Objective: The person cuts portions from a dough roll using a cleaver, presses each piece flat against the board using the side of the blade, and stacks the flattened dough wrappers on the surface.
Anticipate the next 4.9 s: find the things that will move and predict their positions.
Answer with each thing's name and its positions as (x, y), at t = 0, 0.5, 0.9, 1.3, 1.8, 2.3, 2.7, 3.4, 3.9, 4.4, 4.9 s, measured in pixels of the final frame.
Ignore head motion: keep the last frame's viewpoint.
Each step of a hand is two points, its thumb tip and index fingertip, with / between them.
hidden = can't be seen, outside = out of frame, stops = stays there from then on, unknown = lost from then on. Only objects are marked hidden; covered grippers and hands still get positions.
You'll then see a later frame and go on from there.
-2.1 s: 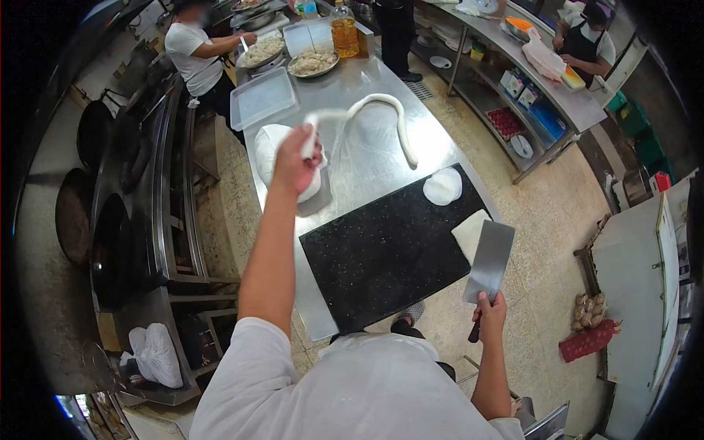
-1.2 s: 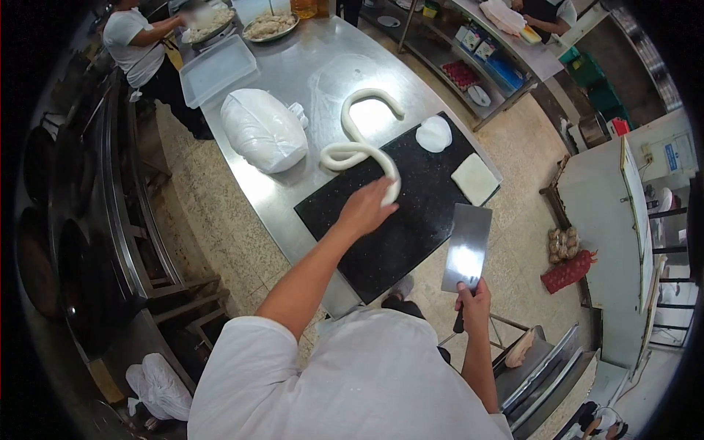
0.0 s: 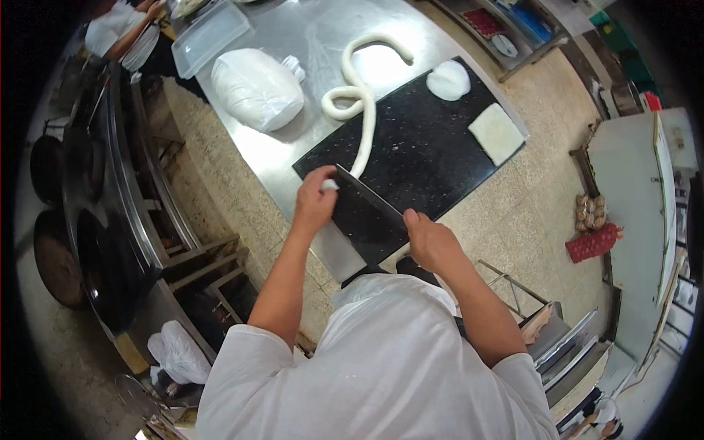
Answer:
steel cleaver with black handle: (370, 198) (519, 202) (492, 164) (403, 250) (409, 236) (415, 232) (415, 235) (427, 215) (429, 222) (422, 218) (428, 257)
small white dough piece / wrapper: (329, 185) hidden hidden hidden hidden hidden hidden (439, 200) (439, 200) (439, 200) (404, 219)
left hand: (335, 181)/(332, 175) (434, 226)/(444, 197) (426, 219)/(434, 188) (427, 234)/(442, 205) (420, 254)/(443, 232) (426, 253)/(444, 234) (428, 248)/(445, 225) (447, 227)/(462, 204) (445, 237)/(460, 214) (435, 232)/(455, 206) (440, 224)/(412, 210)
right hand: (413, 224)/(414, 220) (519, 242)/(513, 244) (495, 188)/(492, 195) (420, 253)/(426, 253) (416, 261)/(428, 255) (420, 265)/(438, 252) (422, 269)/(437, 255) (436, 252)/(453, 241) (436, 252)/(451, 242) (427, 247)/(443, 239) (430, 290)/(448, 280)

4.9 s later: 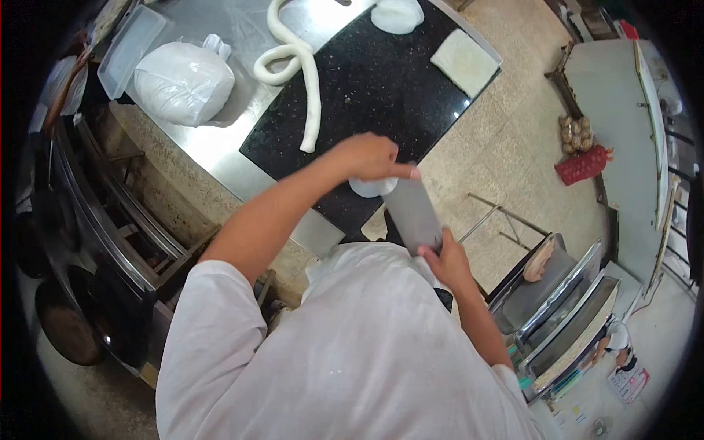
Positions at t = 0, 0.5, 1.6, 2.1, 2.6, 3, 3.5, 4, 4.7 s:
steel cleaver with black handle: (411, 211) (369, 140) (459, 87) (309, 149) (469, 152) (461, 95) (393, 150) (400, 138) (393, 191)
small white dough piece / wrapper: (371, 183) (370, 173) (394, 15) stops
small white dough piece / wrapper: hidden hidden hidden (301, 142) (324, 153) (342, 161) (363, 172) stops
left hand: (416, 176)/(382, 164) (370, 161)/(370, 142) (318, 147)/(295, 140) (296, 150)/(290, 140) (393, 183)/(393, 154) (422, 151)/(421, 116) (425, 140)/(437, 105) (421, 149)/(441, 120) (416, 206)/(433, 177)
right hand: (421, 247)/(439, 232) (399, 170)/(412, 155) (459, 122)/(457, 124) (362, 175)/(365, 171) (489, 197)/(485, 198) (465, 122)/(462, 132) (414, 160)/(420, 160) (413, 177)/(429, 162) (404, 227)/(419, 203)

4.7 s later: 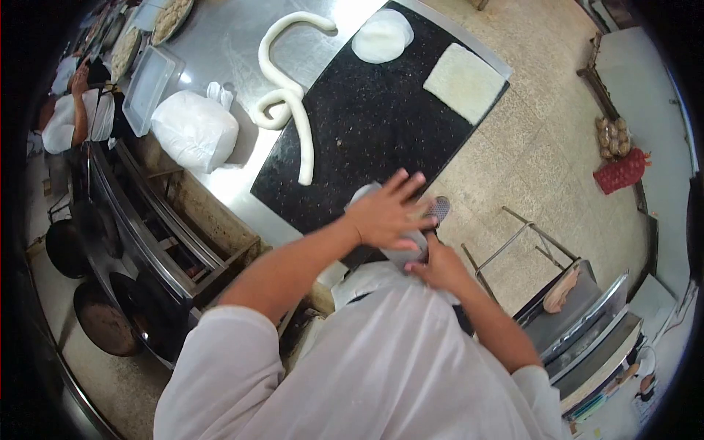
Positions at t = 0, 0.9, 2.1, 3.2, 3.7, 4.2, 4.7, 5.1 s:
steel cleaver with black handle: (394, 228) (407, 188) (392, 172) (446, 116) (286, 192) (271, 224) (382, 234) (485, 95)
long white dough roll: (290, 97) (290, 97) (290, 97) (288, 93) (281, 99) (277, 108) stops
small white dough piece / wrapper: (362, 199) (362, 199) (377, 207) (377, 48) stops
small white dough piece / wrapper: hidden hidden hidden hidden (293, 181) (284, 206) hidden hidden
left hand: (412, 246)/(433, 215) (436, 188)/(452, 152) (376, 202)/(372, 186) (311, 171)/(295, 170) (301, 190)/(279, 182) (283, 210)/(276, 204) (325, 228)/(318, 223) (416, 202)/(419, 166)
right hand: (407, 262)/(425, 236) (421, 224)/(441, 201) (412, 215)/(427, 201) (454, 154)/(453, 156) (333, 224)/(340, 219) (324, 244)/(327, 239) (421, 264)/(426, 260) (487, 133)/(480, 142)

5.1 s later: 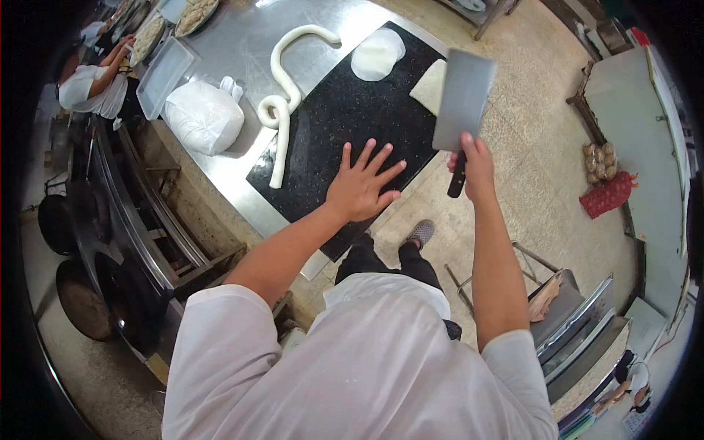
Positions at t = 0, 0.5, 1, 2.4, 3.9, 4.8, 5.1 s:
steel cleaver with black handle: (463, 101) (371, 226) (378, 216) (386, 198) (377, 220) (396, 142) (273, 185)
small white dough piece / wrapper: hidden hidden hidden (356, 207) (365, 181) (367, 68) (367, 68)
left hand: (398, 195)/(401, 163) (394, 218)/(407, 186) (388, 240)/(412, 213) (404, 202)/(420, 171) (364, 171)/(358, 158) (281, 179)/(267, 174) (279, 184)/(269, 180)
right hand: (465, 135)/(458, 144) (387, 237)/(396, 231) (387, 250)/(404, 235) (394, 229)/(411, 210) (399, 238)/(407, 223) (407, 179)/(407, 178) (314, 201)/(316, 197)

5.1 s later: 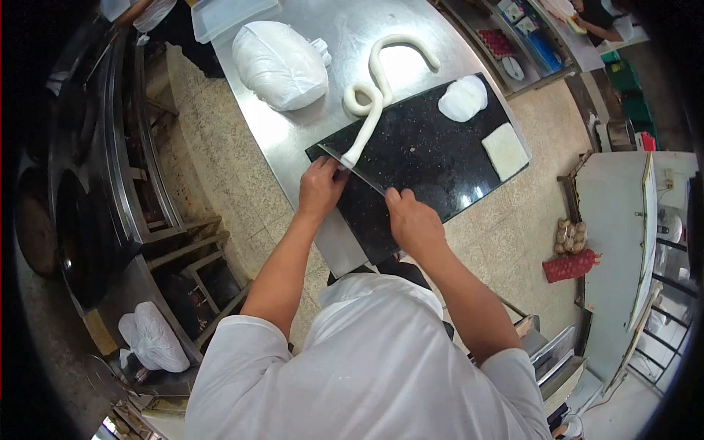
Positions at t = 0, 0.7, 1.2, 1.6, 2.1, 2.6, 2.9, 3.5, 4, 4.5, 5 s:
steel cleaver with black handle: (353, 169) (543, 196) (408, 234) (426, 213) (426, 206) (432, 198) (437, 208) (452, 202) (452, 199) (437, 265) (411, 235)
small white dough piece / wrapper: (341, 167) hidden hidden (425, 213) (425, 213) (425, 213) (425, 213) (425, 213) (425, 213) (413, 213) (417, 213)
left hand: (345, 171)/(338, 163) (445, 221)/(454, 192) (441, 240)/(456, 213) (461, 218)/(476, 190) (447, 224)/(466, 207) (455, 215)/(473, 194) (458, 227)/(473, 207) (471, 218)/(489, 197) (468, 211)/(489, 189) (434, 206)/(418, 196) (426, 201)/(425, 188)
right hand: (395, 201)/(396, 198) (533, 220)/(524, 219) (423, 258)/(425, 254) (437, 239)/(442, 233) (430, 244)/(444, 234) (434, 240)/(450, 231) (444, 243)/(460, 235) (457, 232)/(468, 227) (450, 226)/(466, 219) (439, 299)/(451, 296) (427, 250)/(436, 237)

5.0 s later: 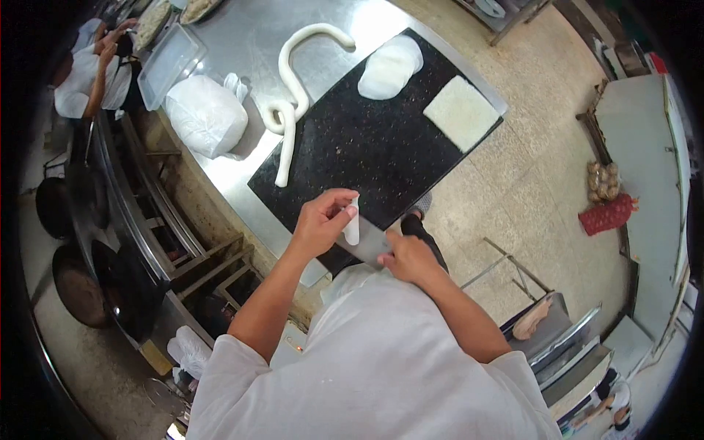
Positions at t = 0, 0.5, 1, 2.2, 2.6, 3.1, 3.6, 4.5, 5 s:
steel cleaver with black handle: (364, 239) (453, 152) (370, 168) (460, 142) (367, 228) (381, 221) (382, 216) (375, 236) (407, 199)
small white dough piece / wrapper: (352, 221) (375, 83) stops
left hand: (355, 207)/(356, 192) (355, 111)/(341, 85) (285, 178)/(273, 172) (403, 210)/(409, 177) (390, 230)/(407, 200) (390, 240)/(415, 217) (400, 242)/(423, 217) (388, 246)/(408, 214) (420, 187)/(428, 147)
right hand: (385, 251)/(395, 235) (467, 196)/(471, 192) (391, 208)/(394, 204) (464, 170)/(456, 179) (385, 243)/(395, 241) (384, 258)/(405, 246) (390, 258)/(416, 240) (382, 265)/(400, 245) (405, 241)/(427, 227)

